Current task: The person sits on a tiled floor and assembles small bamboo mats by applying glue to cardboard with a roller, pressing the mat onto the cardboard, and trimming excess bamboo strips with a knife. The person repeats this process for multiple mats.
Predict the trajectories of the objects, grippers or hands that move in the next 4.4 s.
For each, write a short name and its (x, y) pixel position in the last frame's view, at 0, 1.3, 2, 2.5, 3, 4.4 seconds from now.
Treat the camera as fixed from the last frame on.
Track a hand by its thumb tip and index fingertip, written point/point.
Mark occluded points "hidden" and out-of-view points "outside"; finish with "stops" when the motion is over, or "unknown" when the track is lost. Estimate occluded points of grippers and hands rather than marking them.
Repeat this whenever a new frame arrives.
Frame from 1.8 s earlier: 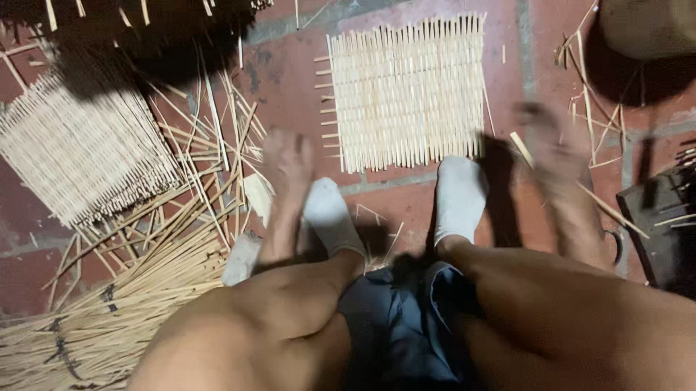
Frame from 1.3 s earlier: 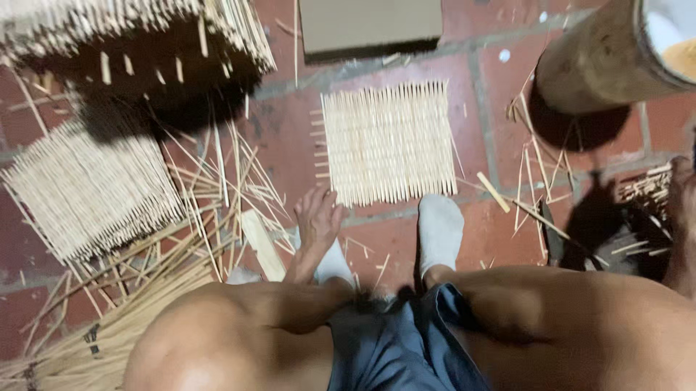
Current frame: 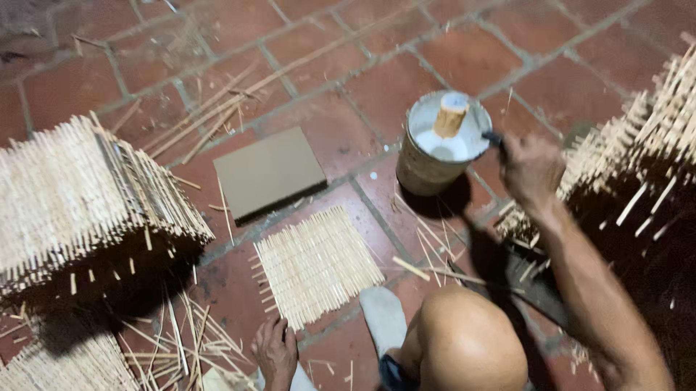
glue roller with black handle: (461, 121) (462, 116) (304, 161) (322, 153) (270, 155) (258, 166)
right hand: (497, 146)/(507, 147) (495, 165)/(486, 172) (333, 161)/(332, 151) (352, 137)/(344, 126) (297, 127)/(296, 127) (289, 143)/(281, 139)

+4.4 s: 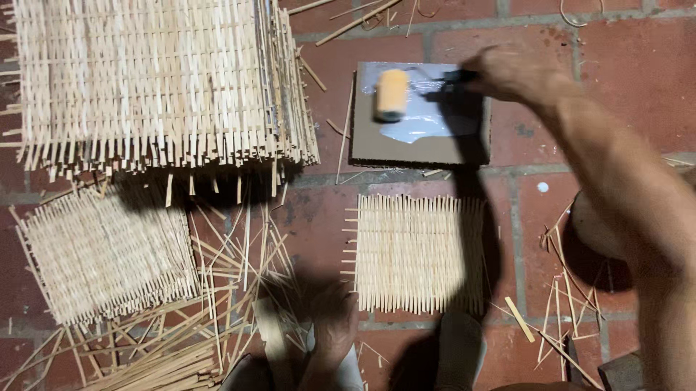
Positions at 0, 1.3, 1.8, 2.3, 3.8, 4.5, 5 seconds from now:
glue roller with black handle: (403, 89) (449, 130) (441, 133) (473, 141) (414, 140) (380, 165) (492, 120)
right hand: (470, 87)/(462, 73) (522, 125)/(514, 120) (511, 132)/(505, 126) (554, 142)/(545, 131) (434, 206)/(437, 179) (396, 227)/(403, 198) (557, 151)/(559, 140)

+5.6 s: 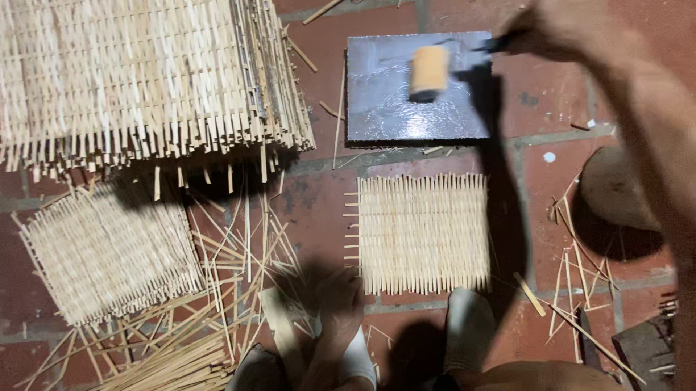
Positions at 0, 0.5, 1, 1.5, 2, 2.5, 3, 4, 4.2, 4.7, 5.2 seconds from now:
glue roller with black handle: (440, 65) (424, 41) (517, 63) (379, 105) (566, 113) outside outside stops
brown cardboard sheet: (419, 87) (419, 87) (419, 87) (419, 87) (419, 87) (419, 87) (419, 87) (415, 90) (418, 85) (452, 100) (413, 241)
left hand: (361, 285)/(363, 279) (363, 283)/(362, 276) (369, 291)/(361, 278) (363, 289)/(359, 275) (360, 283)/(358, 272) (359, 278)/(359, 265) (334, 212)/(337, 203) (347, 65)/(338, 94) (343, 70)/(350, 100) (324, 100)/(348, 115) (335, 256)/(334, 239)
right hand: (514, 51)/(520, 39) (488, 45)/(492, 32) (585, 64)/(592, 43) (441, 102)/(442, 84) (664, 144)/(676, 129) outside (691, 248)/(690, 236) (491, 98)/(486, 101) (502, 98)/(490, 76) (602, 96)/(575, 94) (498, 267)/(487, 248)

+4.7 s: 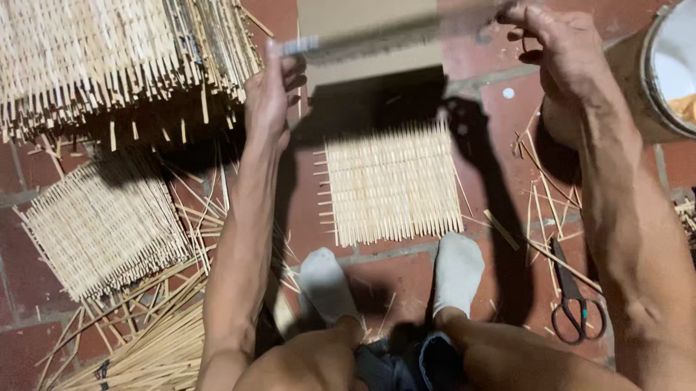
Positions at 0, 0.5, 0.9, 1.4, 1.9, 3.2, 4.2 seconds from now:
brown cardboard sheet: (391, 36) (382, 190) (386, 191) (386, 189) (390, 187) (397, 176) (396, 175)
left hand: (267, 50)/(298, 67) (309, 211)/(308, 197) (322, 205)/(320, 195) (326, 201)/(322, 193) (323, 205)/(323, 194) (328, 188)/(333, 177) (334, 198)/(326, 163)
right hand: (534, 10)/(511, 15) (466, 205)/(455, 189) (462, 204)/(453, 186) (463, 205)/(452, 187) (464, 205)/(450, 189) (472, 189)/(463, 171) (472, 192)/(457, 171)

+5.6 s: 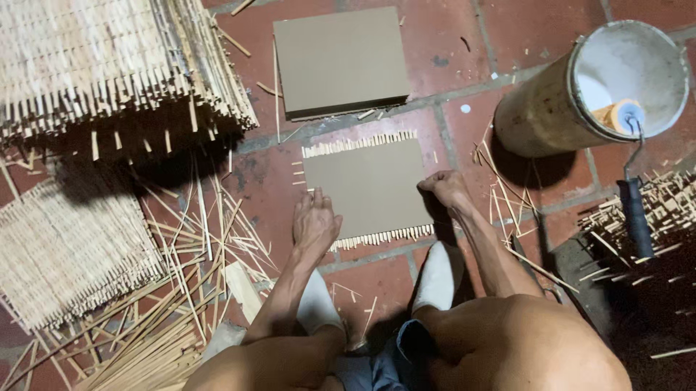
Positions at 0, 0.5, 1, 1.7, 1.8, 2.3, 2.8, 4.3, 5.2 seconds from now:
woven bamboo mat: (367, 190) (370, 186) (352, 206) (358, 211) (357, 200) (362, 206) (361, 161) outside outside
left hand: (338, 217)/(324, 198) (337, 214)/(324, 197) (306, 209)/(313, 191) (275, 235)/(285, 213) (274, 236)/(284, 213) (286, 235)/(290, 213) (266, 194)/(263, 174) outside outside
right hand: (422, 184)/(424, 186) (416, 182)/(415, 179) (415, 235)/(404, 231) (429, 199)/(425, 196) (438, 193)/(433, 181) (447, 201)/(448, 189) (459, 144)/(458, 132) outside outside

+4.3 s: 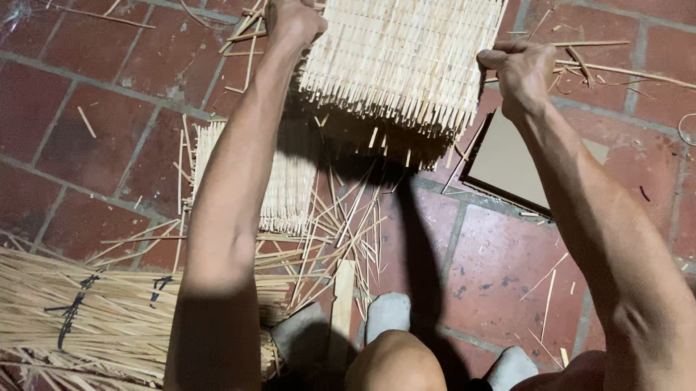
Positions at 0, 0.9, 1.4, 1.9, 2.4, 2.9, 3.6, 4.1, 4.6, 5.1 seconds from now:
woven bamboo mat: (400, 46) (400, 36) (397, 47) (400, 46) (401, 115) stops
woven bamboo mat: (266, 176) (266, 176) (266, 176) (266, 176) (266, 176) (266, 176) (266, 176) (256, 171) (260, 170) outside
left hand: (325, 23)/(318, 13) (322, 19)/outside (322, 25)/(310, 0) (306, 19)/(318, 17) (278, 61)/(278, 56) (307, 261)/(304, 258) (239, 222)/(240, 225) (201, 187)/(193, 185) (210, 166)/(190, 177) outside
right hand: (486, 57)/(488, 48) (490, 42)/(493, 32) (481, 55)/(485, 46) (479, 56)/(481, 55) (570, 94)/(569, 84) (544, 357)/(550, 345) outside unknown

